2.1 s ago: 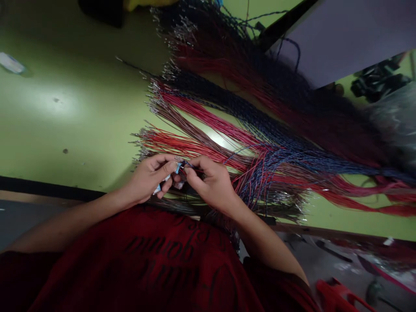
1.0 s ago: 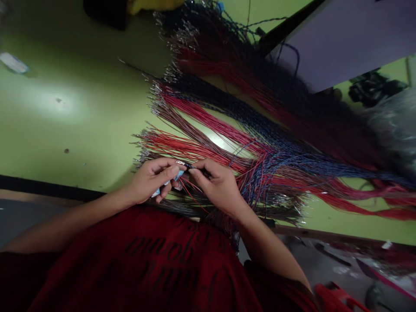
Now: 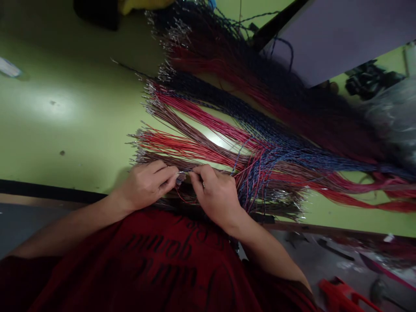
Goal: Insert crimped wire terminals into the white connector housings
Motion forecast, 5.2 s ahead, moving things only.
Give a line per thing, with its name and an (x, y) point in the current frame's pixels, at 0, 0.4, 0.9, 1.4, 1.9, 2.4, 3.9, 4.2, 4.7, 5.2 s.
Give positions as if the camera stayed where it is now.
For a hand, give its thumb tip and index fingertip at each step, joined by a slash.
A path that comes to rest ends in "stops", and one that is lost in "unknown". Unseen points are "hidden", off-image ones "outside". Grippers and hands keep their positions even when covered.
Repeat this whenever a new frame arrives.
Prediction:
white and blue connector housing: (180, 177) (174, 177) (177, 182) (181, 179) (171, 170) (173, 176) (176, 172) stops
left hand: (173, 173)/(176, 174) (178, 167)/(179, 175) (178, 175)/(180, 181) (176, 178)/(179, 178) (174, 169)/(176, 164) (176, 167)/(178, 170) (181, 174)/(182, 170) (181, 173)/(184, 170) (183, 172)/(184, 169) (181, 169)/(184, 165)
right hand: (191, 170)/(193, 176) (192, 170)/(189, 173) (185, 173)/(192, 180) (192, 174)/(193, 178) (191, 169)/(190, 174) (188, 174)/(187, 176) (190, 176)/(186, 181) (186, 174)/(183, 179) (184, 171)/(180, 175) (190, 173)/(188, 179)

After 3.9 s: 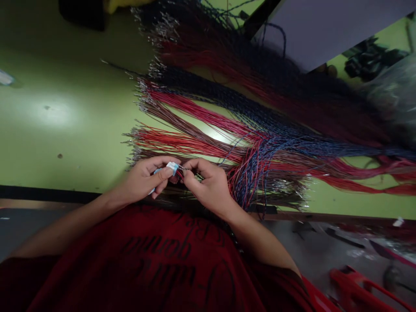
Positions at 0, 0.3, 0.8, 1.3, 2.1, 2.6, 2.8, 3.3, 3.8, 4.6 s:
white and blue connector housing: (151, 190) (151, 191) (154, 189) (151, 187) (150, 187) (150, 188) (150, 189) (150, 190) (150, 188) (136, 187)
left hand: (177, 169)/(179, 165) (177, 168)/(181, 166) (178, 166)/(181, 164) (176, 164)/(181, 160) (177, 164)/(179, 167) (177, 164)/(176, 171) (179, 165)/(177, 171) (178, 166)/(175, 175) (178, 164)/(176, 173) (157, 164)/(156, 153)

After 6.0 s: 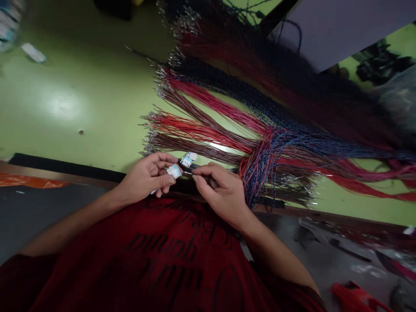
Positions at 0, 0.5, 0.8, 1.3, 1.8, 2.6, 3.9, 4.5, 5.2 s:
white and blue connector housing: (174, 171) (175, 168) (175, 170) (175, 171) (176, 173) (171, 173) (173, 180) (173, 186) (173, 185)
white and blue connector housing: hidden (157, 190) (156, 191) (154, 192) (156, 192) (152, 195) (152, 200) (148, 204) (148, 205)
white and blue connector housing: (187, 160) (187, 160) (187, 160) (187, 160) (187, 160) (187, 160) (180, 154) (160, 195) hidden
brown crimped wire: (190, 173) (190, 175) (189, 176) (187, 180) (186, 179) (180, 176) hidden (190, 197) (191, 196)
left hand: (179, 179)/(176, 162) (178, 172)/(178, 161) (179, 176)/(177, 165) (178, 175)/(178, 165) (180, 176)/(179, 168) (176, 176)/(177, 168) (178, 181)/(177, 175) (178, 183)/(177, 183) (178, 187)/(177, 182)
right hand: (196, 174)/(191, 175) (196, 175)/(190, 177) (195, 175)/(190, 179) (193, 180)/(187, 184) (191, 179)/(185, 183) (180, 176)/(179, 180) (183, 158)/(180, 151) (197, 172)/(194, 173) (201, 180)/(198, 182)

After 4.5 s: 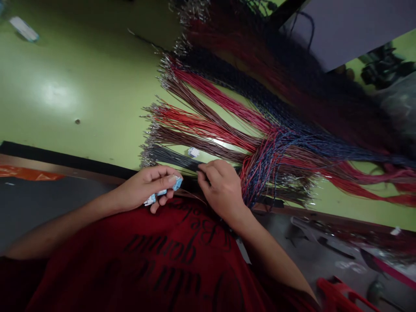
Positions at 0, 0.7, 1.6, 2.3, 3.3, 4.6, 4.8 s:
white and blue connector housing: (176, 182) (175, 181) (175, 168) (178, 173) (176, 170) (178, 192) (183, 215)
white and blue connector housing: (150, 200) (149, 201) (151, 190) (156, 196) hidden hidden hidden
white and blue connector housing: (162, 192) hidden (162, 181) (161, 177) (159, 173) (154, 186) (144, 179)
brown crimped wire: (193, 194) (194, 194) (191, 183) (190, 180) (186, 180) hidden hidden
left hand: (182, 179)/(180, 180) (181, 184)/(179, 178) (179, 169)/(177, 162) (182, 180)/(178, 168) (177, 177)/(179, 165) (172, 190)/(178, 180) (165, 178)/(171, 178)
right hand: (200, 169)/(196, 170) (205, 177)/(201, 179) (195, 171)/(188, 175) (196, 175)/(190, 184) (189, 171)/(186, 183) (188, 193)/(187, 204) (194, 213)/(191, 219)

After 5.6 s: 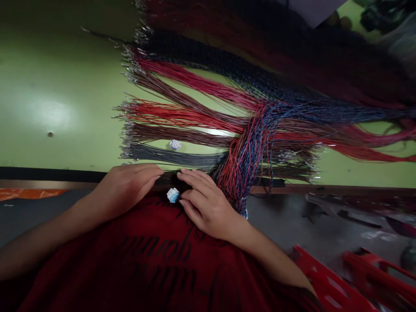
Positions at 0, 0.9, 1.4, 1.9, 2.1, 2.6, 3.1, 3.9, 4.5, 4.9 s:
white and blue connector housing: (173, 195) (174, 192) (175, 189) (176, 189) (175, 188) (175, 189) (175, 185) (176, 185) (174, 175) (154, 166)
white and blue connector housing: hidden hidden hidden hidden hidden hidden (98, 174) hidden hidden (130, 190)
white and blue connector housing: hidden hidden hidden hidden hidden hidden (103, 164) (168, 166) (170, 162) (170, 162)
brown crimped wire: hidden hidden hidden hidden hidden hidden hidden hidden (192, 195) (175, 182)
left hand: (155, 176)/(163, 174) (140, 160)/(146, 156) unknown
right hand: (182, 200)/(180, 202) (183, 197)/(181, 198) (183, 194)/(181, 196) (184, 193)/(182, 195) (183, 192)/(182, 195) (184, 194)/(182, 195) (183, 190)/(181, 192) (183, 189)/(181, 191) (187, 176)/(183, 183) (182, 165)/(177, 172)

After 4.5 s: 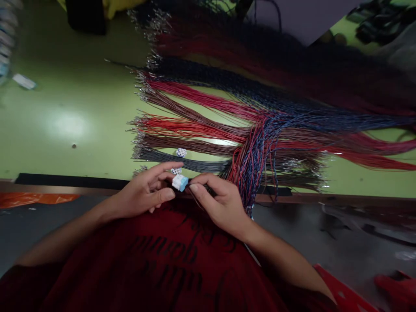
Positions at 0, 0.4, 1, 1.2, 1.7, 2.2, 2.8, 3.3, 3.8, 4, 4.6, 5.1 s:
white and blue connector housing: (180, 183) (162, 175) (161, 162) (163, 160) (163, 165) (165, 168) (167, 172) (158, 172) (148, 172) (147, 171) (146, 175) hidden
white and blue connector housing: hidden (140, 197) (140, 184) (140, 182) (140, 187) (145, 192) (151, 186) (145, 185) (139, 184) (139, 184) (140, 186) hidden
brown crimped wire: (197, 202) (181, 189) (194, 172) (193, 171) (194, 175) (186, 183) (178, 192) (174, 193) (171, 195) (169, 196) (171, 189) hidden
left hand: (175, 188)/(180, 169) (163, 172)/(166, 174) (161, 157)/(165, 157) (161, 154)/(168, 156) (161, 160)/(166, 161) (166, 167)/(163, 171) (167, 166)/(171, 169) unknown
right hand: (192, 184)/(189, 191) (187, 174)/(183, 181) (204, 144)/(201, 148) (215, 143)/(215, 142) (220, 139)/(216, 145) (153, 149)/(146, 141) (175, 169)/(174, 170) (185, 185)/(185, 184) (219, 148)/(215, 154) (201, 173)/(194, 173) (201, 152)/(204, 155) (181, 170)/(172, 165)

